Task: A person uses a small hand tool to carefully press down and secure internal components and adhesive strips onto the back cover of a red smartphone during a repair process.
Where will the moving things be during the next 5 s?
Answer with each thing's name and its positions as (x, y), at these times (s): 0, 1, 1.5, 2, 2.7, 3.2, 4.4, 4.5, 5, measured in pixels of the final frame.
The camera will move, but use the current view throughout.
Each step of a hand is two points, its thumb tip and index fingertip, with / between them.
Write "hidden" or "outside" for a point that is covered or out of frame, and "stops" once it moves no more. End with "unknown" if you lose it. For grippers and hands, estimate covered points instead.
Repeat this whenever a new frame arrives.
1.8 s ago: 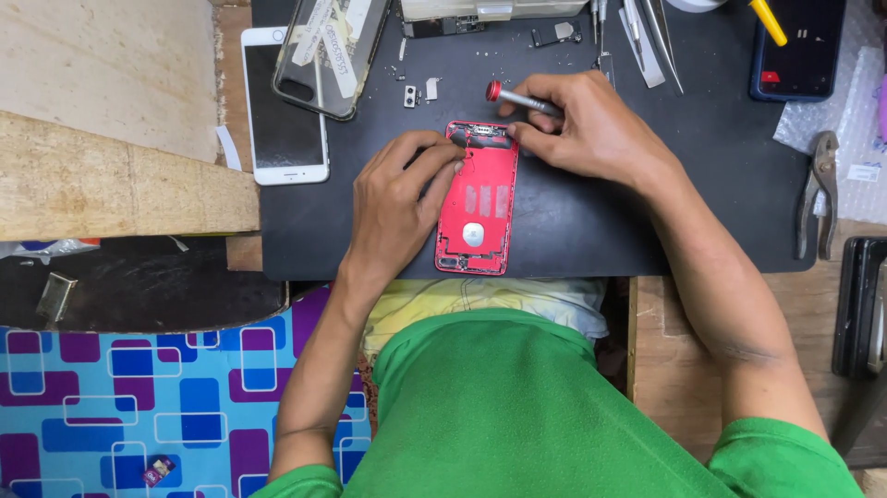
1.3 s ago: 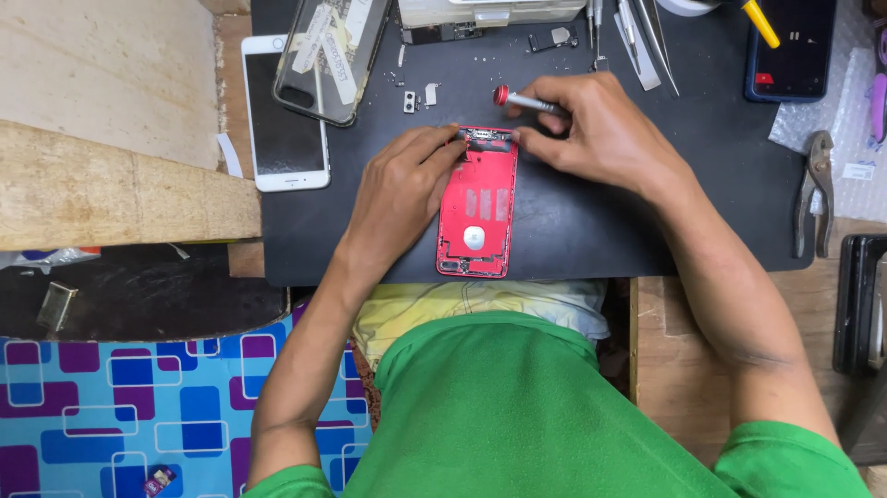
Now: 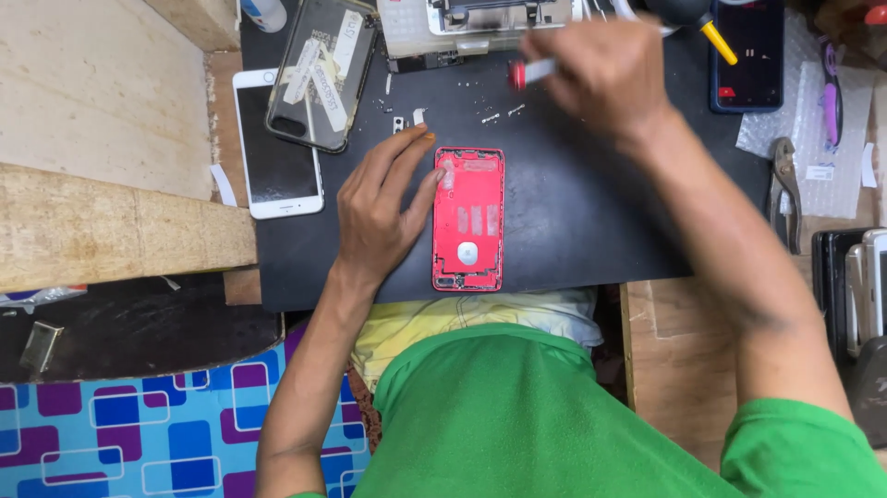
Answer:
red phone back cover: (468, 219) (468, 219) (472, 217) (471, 215) (481, 209) (452, 203) stops
silver screwdriver with red cap: (552, 66) (574, 108) (533, 100) (520, 103) (568, 120) (490, 173) (464, 185) (463, 183) (467, 179)
black flex cable component: (532, 14) (479, 33) stops
left hand: (437, 163)/(432, 140) (439, 176)/(435, 160) (534, 282)/(437, 200) (524, 276)/(439, 204) (491, 276)/(445, 197) (459, 275)/(417, 180) (423, 201)/(410, 146) (421, 199)/(410, 143) (427, 186)/(417, 142)
right hand: (548, 51)/(536, 47) (538, 110)/(543, 113) (510, 112)/(519, 112) (512, 117)/(504, 110) (548, 135)/(546, 126) (484, 183)/(479, 168) (465, 177)/(464, 172) stops

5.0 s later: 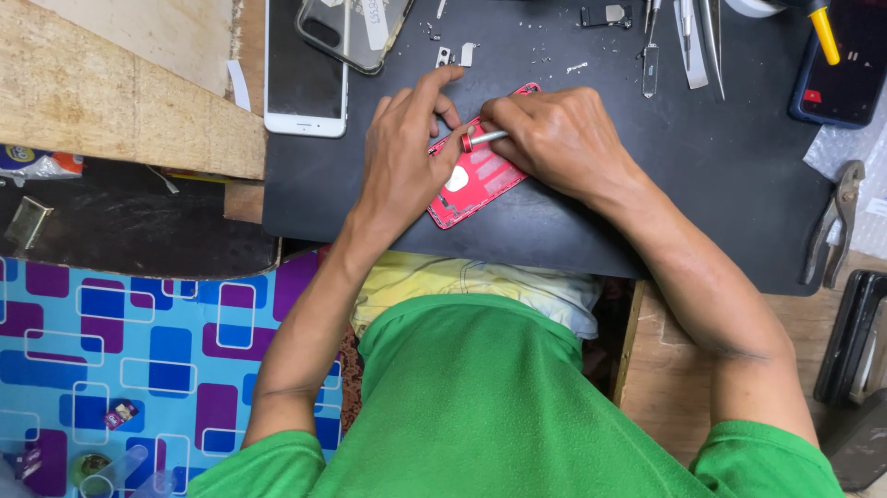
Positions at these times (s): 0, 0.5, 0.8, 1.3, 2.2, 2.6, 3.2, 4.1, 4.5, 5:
red phone back cover: (484, 155) (497, 153) stops
silver screwdriver with red cap: (504, 134) (627, 18) (675, 39) (644, 29) (660, 29) (652, 28) (646, 39) (631, 47) (653, 43) (647, 42)
left hand: (461, 132)/(462, 78) (467, 126)/(467, 92) (471, 123)/(479, 119) (470, 121)/(476, 120) stops
right hand: (506, 129)/(500, 119) (616, 25)/(598, 27) (683, 19)/outside (632, 22)/outside (656, 28)/outside (650, 28)/outside (635, 43)/outside (590, 62)/outside (613, 47)/outside (607, 46)/outside

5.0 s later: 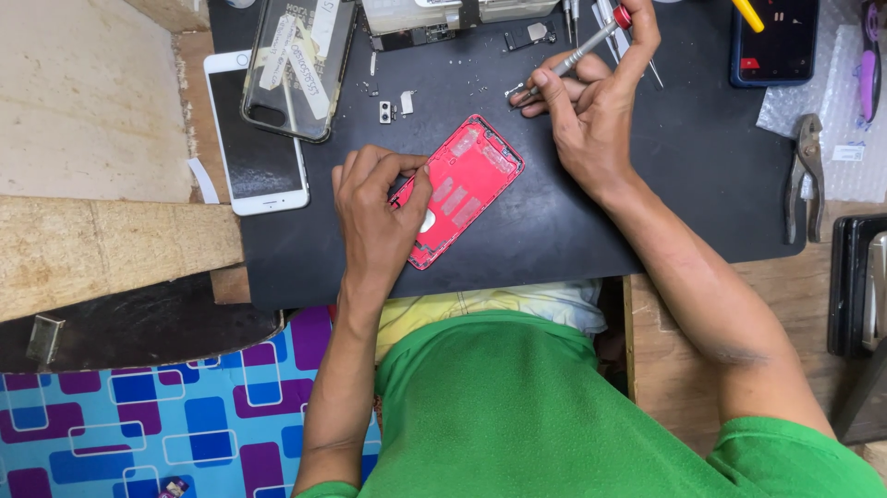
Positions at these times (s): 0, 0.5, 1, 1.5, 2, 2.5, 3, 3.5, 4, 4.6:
silver screwdriver with red cap: (574, 58) (575, 58) (601, 83) (611, 147) (533, 188) (495, 195) (492, 193) (491, 193) (490, 194) (497, 193)
left hand: (421, 168)/(426, 167) (420, 168)/(427, 167) (424, 170)/(430, 166) (415, 189)/(420, 183) stops
right hand: (538, 69)/(622, 6) (541, 66)/(625, 4) (575, 75)/(648, 50) (609, 145)/(643, 126) (513, 190)/(518, 175) (482, 195)/(478, 183) stops

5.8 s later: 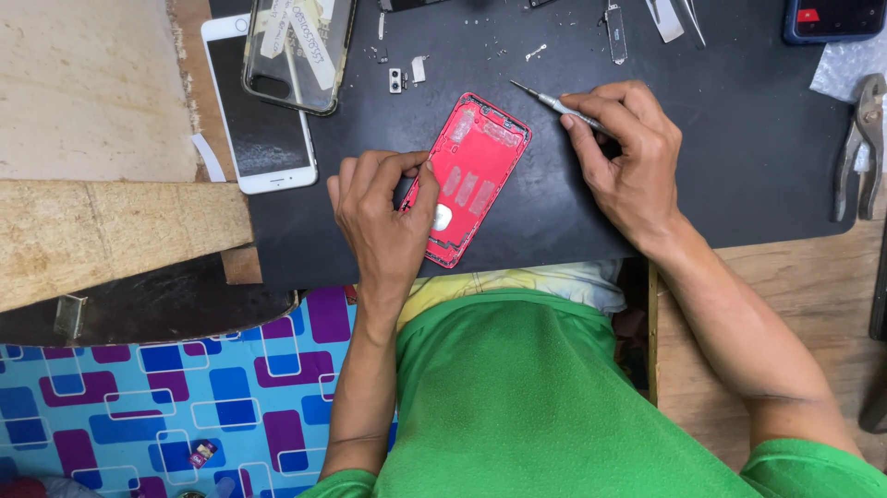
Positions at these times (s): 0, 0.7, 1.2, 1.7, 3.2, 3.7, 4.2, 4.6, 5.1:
silver screwdriver with red cap: (574, 115) (575, 114) (570, 117) (495, 168) stops
right hand: (571, 113)/(565, 100) (569, 116)/(561, 106) (568, 116)/(560, 104) (498, 166)/(485, 160) (498, 165)/(486, 162) (502, 164)/(491, 157) (497, 168)/(486, 163) stops

